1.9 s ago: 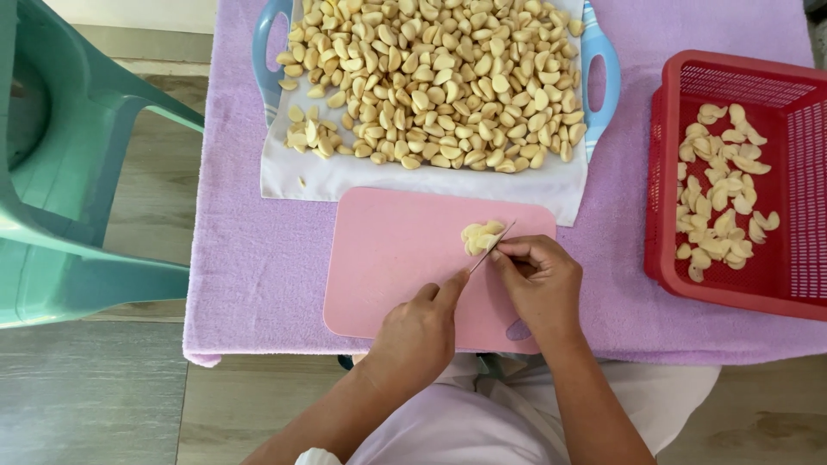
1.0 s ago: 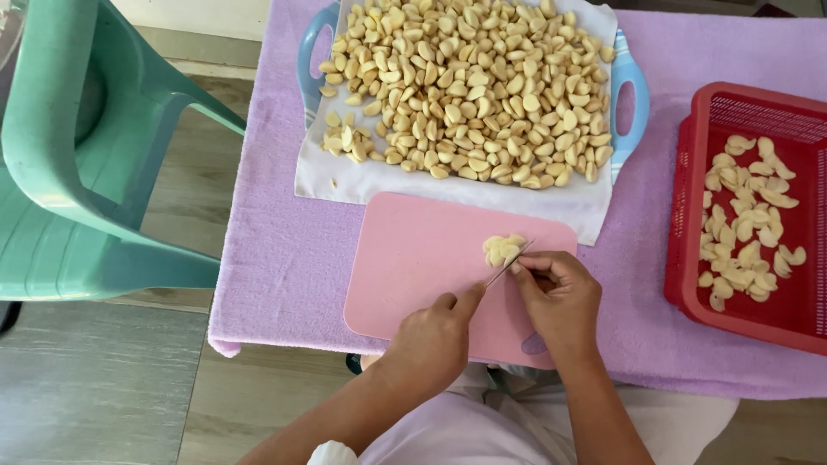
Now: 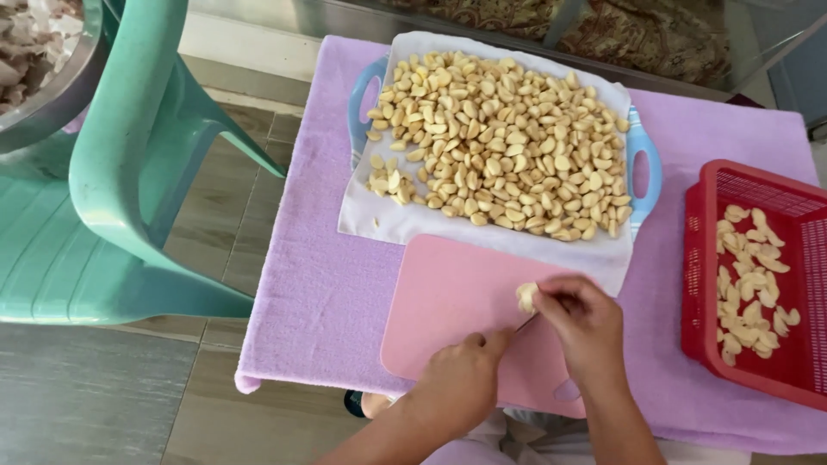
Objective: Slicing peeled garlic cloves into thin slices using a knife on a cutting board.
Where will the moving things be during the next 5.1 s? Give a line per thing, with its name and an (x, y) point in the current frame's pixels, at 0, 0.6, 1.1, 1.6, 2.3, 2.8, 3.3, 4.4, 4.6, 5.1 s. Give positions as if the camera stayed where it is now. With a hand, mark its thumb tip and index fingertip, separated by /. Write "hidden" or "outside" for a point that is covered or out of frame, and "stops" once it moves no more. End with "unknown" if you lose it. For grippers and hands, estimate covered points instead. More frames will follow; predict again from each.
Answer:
peeled garlic clove: hidden hidden (415, 151) (440, 151) (555, 312) stops
left hand: (481, 371)/(506, 330) (481, 379)/(498, 356) (483, 376)/(509, 333) (480, 376)/(508, 327) (485, 371)/(509, 329) (489, 375)/(514, 333) (485, 380)/(515, 338) (476, 386)/(511, 340) (475, 381)/(508, 335) (476, 389)/(512, 340)
right hand: (529, 289)/(538, 283) (373, 174)/(364, 165) (430, 153)/(415, 143) (444, 149)/(434, 136) (559, 319)/(560, 310) (557, 322)/(562, 313) stops

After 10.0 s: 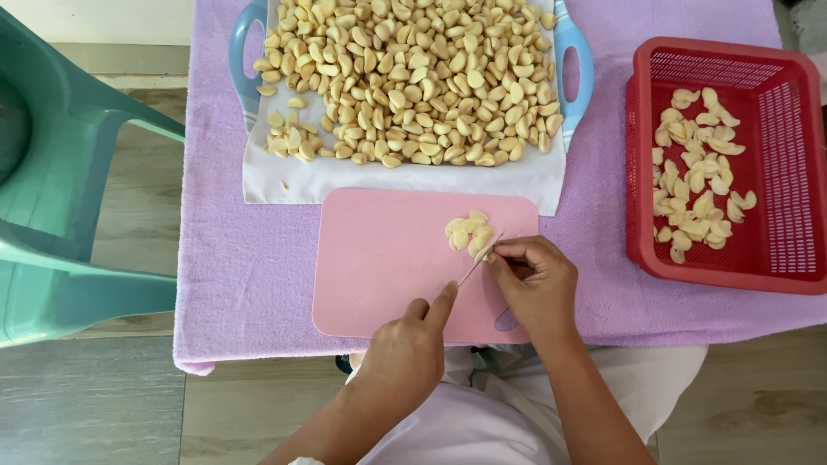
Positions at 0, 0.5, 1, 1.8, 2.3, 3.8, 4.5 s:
small kitchen knife: (467, 275) (473, 268) (464, 276) (470, 273) (481, 259) (477, 265) (473, 266)
left hand: (420, 337)/(449, 286) (429, 329)/(457, 277) (420, 332)/(446, 284) (426, 331)/(452, 283) (436, 323)/(464, 268) (435, 325)/(461, 273) (428, 324)/(455, 275)

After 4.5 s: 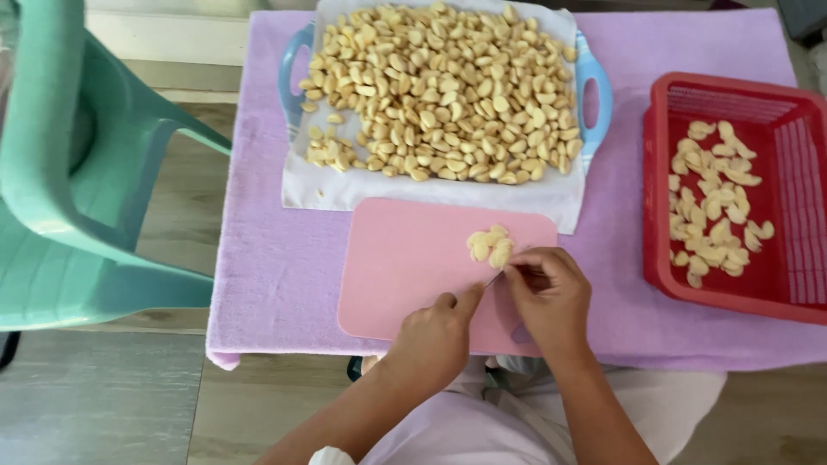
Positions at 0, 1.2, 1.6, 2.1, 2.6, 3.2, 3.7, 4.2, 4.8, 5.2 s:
peeled garlic clove: hidden (429, 118) (439, 117) (516, 248) (510, 264) stops
right hand: (510, 265)/(512, 262) (430, 127)/(422, 108) (445, 120)/(439, 109) (511, 254)/(512, 234) (513, 275)/(516, 261) stops

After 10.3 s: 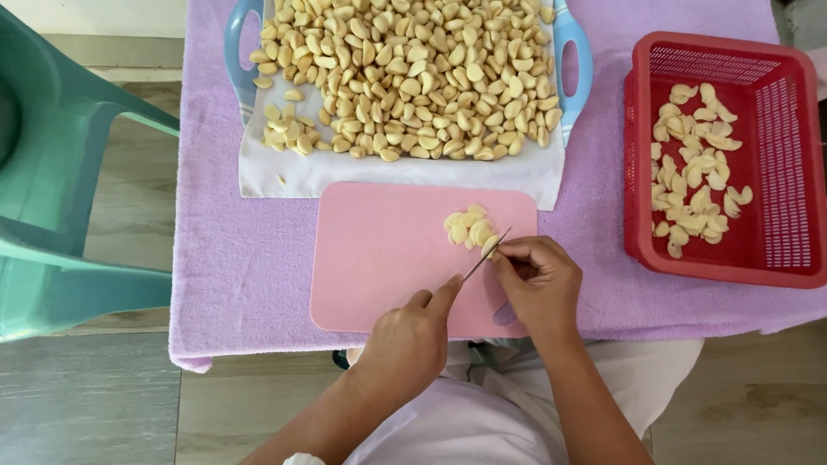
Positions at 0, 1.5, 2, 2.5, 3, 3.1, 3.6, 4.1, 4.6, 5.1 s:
small kitchen knife: (472, 270) (467, 269) (472, 271) (476, 267) (475, 269) (472, 272) (469, 265) (453, 266) (477, 245) (449, 272)
peeled garlic clove: (492, 249) (494, 252) (493, 251) (495, 251) (494, 251) (493, 251) (494, 253) (493, 248) (304, 127) hidden
left hand: (427, 325)/(454, 277) (422, 326)/(448, 278) (428, 326)/(454, 279) (430, 323)/(457, 278) (431, 324)/(457, 278) (427, 328)/(455, 282) (423, 322)/(450, 276) (423, 298)/(446, 271) (427, 294)/(437, 291) (427, 292)/(447, 280)
right hand: (497, 255)/(497, 251) (498, 254)/(498, 251) (500, 256)/(499, 250) (499, 255)/(498, 251) (499, 254)/(499, 251) (499, 254)/(499, 251) (499, 255)/(499, 250) (495, 251)/(494, 240) (307, 135)/(295, 125) (328, 68)/(307, 55)

